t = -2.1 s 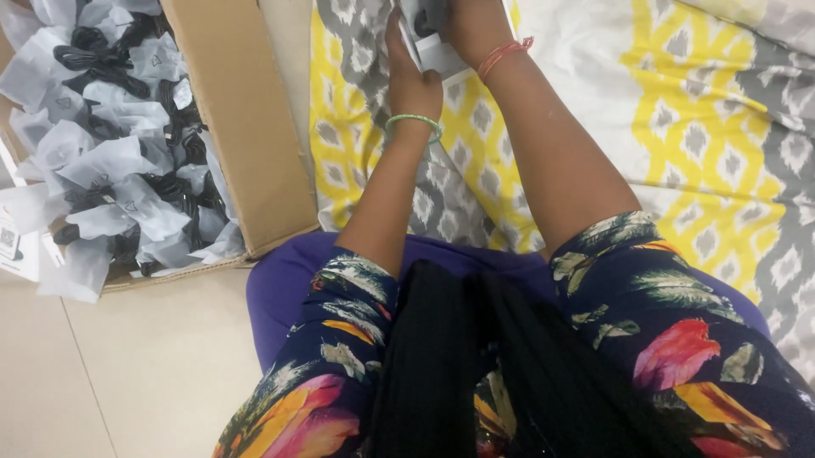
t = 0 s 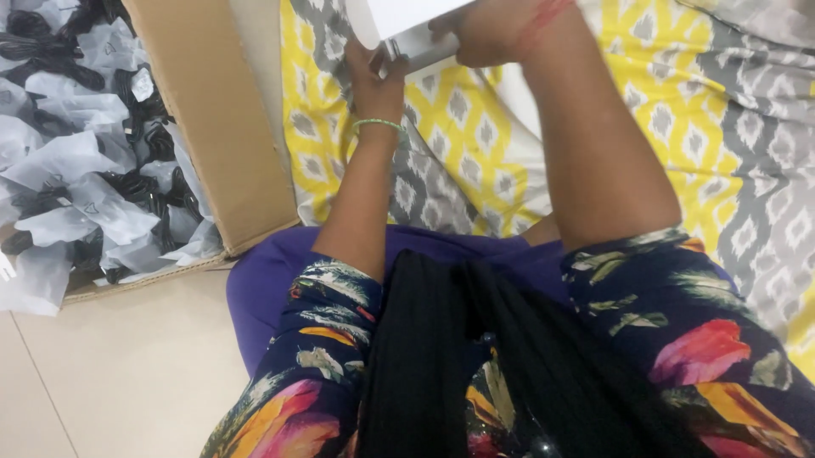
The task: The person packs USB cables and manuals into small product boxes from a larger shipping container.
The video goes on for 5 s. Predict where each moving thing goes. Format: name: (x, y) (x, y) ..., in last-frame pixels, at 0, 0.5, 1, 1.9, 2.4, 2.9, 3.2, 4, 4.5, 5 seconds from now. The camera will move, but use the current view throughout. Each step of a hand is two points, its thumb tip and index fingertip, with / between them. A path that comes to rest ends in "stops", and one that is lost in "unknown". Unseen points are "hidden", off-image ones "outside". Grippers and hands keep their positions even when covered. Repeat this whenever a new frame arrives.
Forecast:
white product box with QR code: (407, 25) (439, 25) (450, 38) (789, 201) hidden hidden hidden hidden hidden hidden
white product box with QR code: outside outside outside outside outside outside (79, 370) outside (114, 246) (440, 56)
left hand: (403, 60)/(368, 35) outside (434, 34)/outside (747, 181)/(774, 153) (74, 243)/(6, 237) (162, 361)/(131, 368) (116, 315)/(80, 331) (142, 386)/(125, 392) (183, 274)/(166, 248) (405, 84)/(377, 55)
right hand: (473, 50)/(441, 31) (476, 31)/outside (463, 85)/(468, 48) (780, 234)/outside (342, 209)/(278, 177) (188, 366)/(109, 356) (213, 347)/(151, 327) (200, 391)/(152, 350) (218, 293)/(124, 198) (459, 127)/(469, 81)

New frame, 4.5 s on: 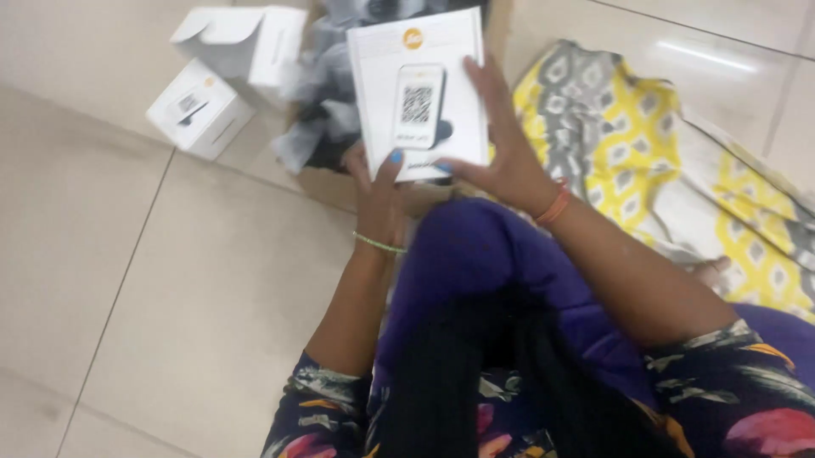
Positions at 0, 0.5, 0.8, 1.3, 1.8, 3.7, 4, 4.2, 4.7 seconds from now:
white product box with QR code: (419, 97) (644, 93) (620, 105) (631, 95) (671, 48) (658, 48) (662, 46) (645, 56) (640, 62)
left hand: (394, 157)/(374, 143) (587, 109)/(559, 90) (573, 126)/(548, 103) (559, 163)/(591, 110) (591, 128)/(600, 99) (586, 70)/(580, 30) (587, 73)/(578, 29) (577, 74)/(574, 36) (574, 77)/(570, 43)
right hand: (436, 170)/(470, 62) (608, 156)/(620, 132) (592, 172)/(588, 167) (611, 173)/(608, 169) (648, 136)/(650, 120) unknown

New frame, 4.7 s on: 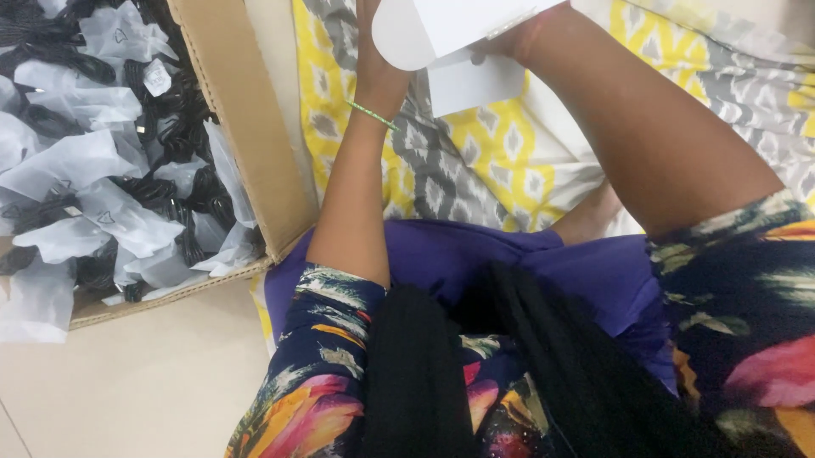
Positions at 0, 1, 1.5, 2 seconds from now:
white product box with QR code: (461, 45) (392, 78) stops
coiled black USB cable: hidden (43, 110) (81, 145) (39, 101)
left hand: (418, 27)/outside (113, 111)/(95, 87) (16, 128)/(7, 98) (33, 79)/outside

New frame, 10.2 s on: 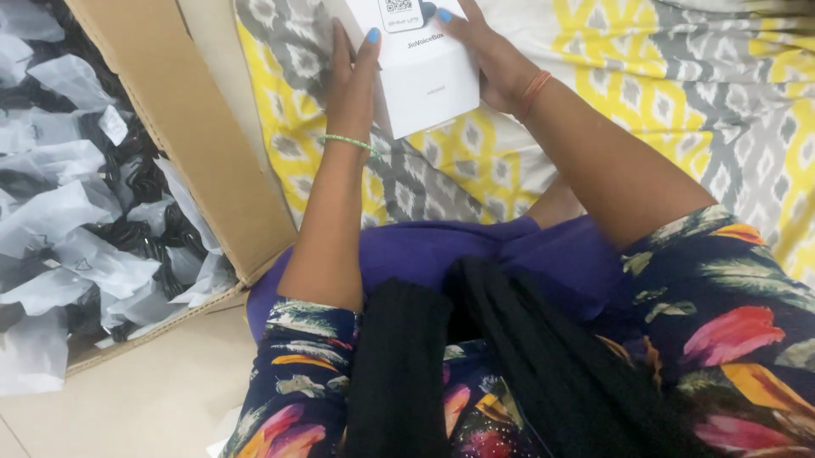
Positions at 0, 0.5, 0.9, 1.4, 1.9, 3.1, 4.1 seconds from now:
white product box with QR code: (418, 53) (775, 87) outside (768, 132) hidden outside hidden
white product box with QR code: (223, 429) (223, 429) (223, 429) (223, 429) (223, 429) (359, 97) (386, 47)
left hand: (380, 43)/(339, 26) (713, 77)/outside (772, 173)/(796, 113) (687, 96)/(704, 38) (72, 332)/outside (263, 83)/(254, 35) (395, 138)/(391, 47)
right hand: (442, 19)/outside outside outside (780, 178)/outside (250, 210)/(183, 169) (448, 12)/outside (412, 64)/(418, 70)

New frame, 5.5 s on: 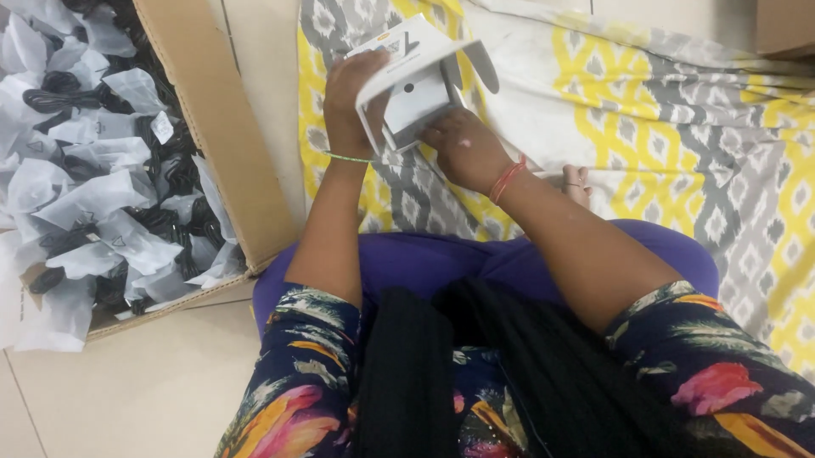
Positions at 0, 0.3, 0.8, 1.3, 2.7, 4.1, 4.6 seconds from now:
white product box with QR code: (418, 89) (397, 78) (404, 74) (407, 80) (422, 76) (425, 89) (422, 90)
left hand: (390, 83)/(385, 56) (330, 31)/(306, 29) (332, 44)/(323, 5) (381, 77)/(339, 19) (395, 121)/(389, 42) (417, 134)/(404, 56) (405, 133)/(394, 53)
right hand: (443, 149)/(418, 130) (436, 157)/(416, 136) (418, 137)/(382, 70) (428, 108)/(382, 51) (435, 110)/(435, 98) (447, 121)/(435, 78) (434, 129)/(417, 83)

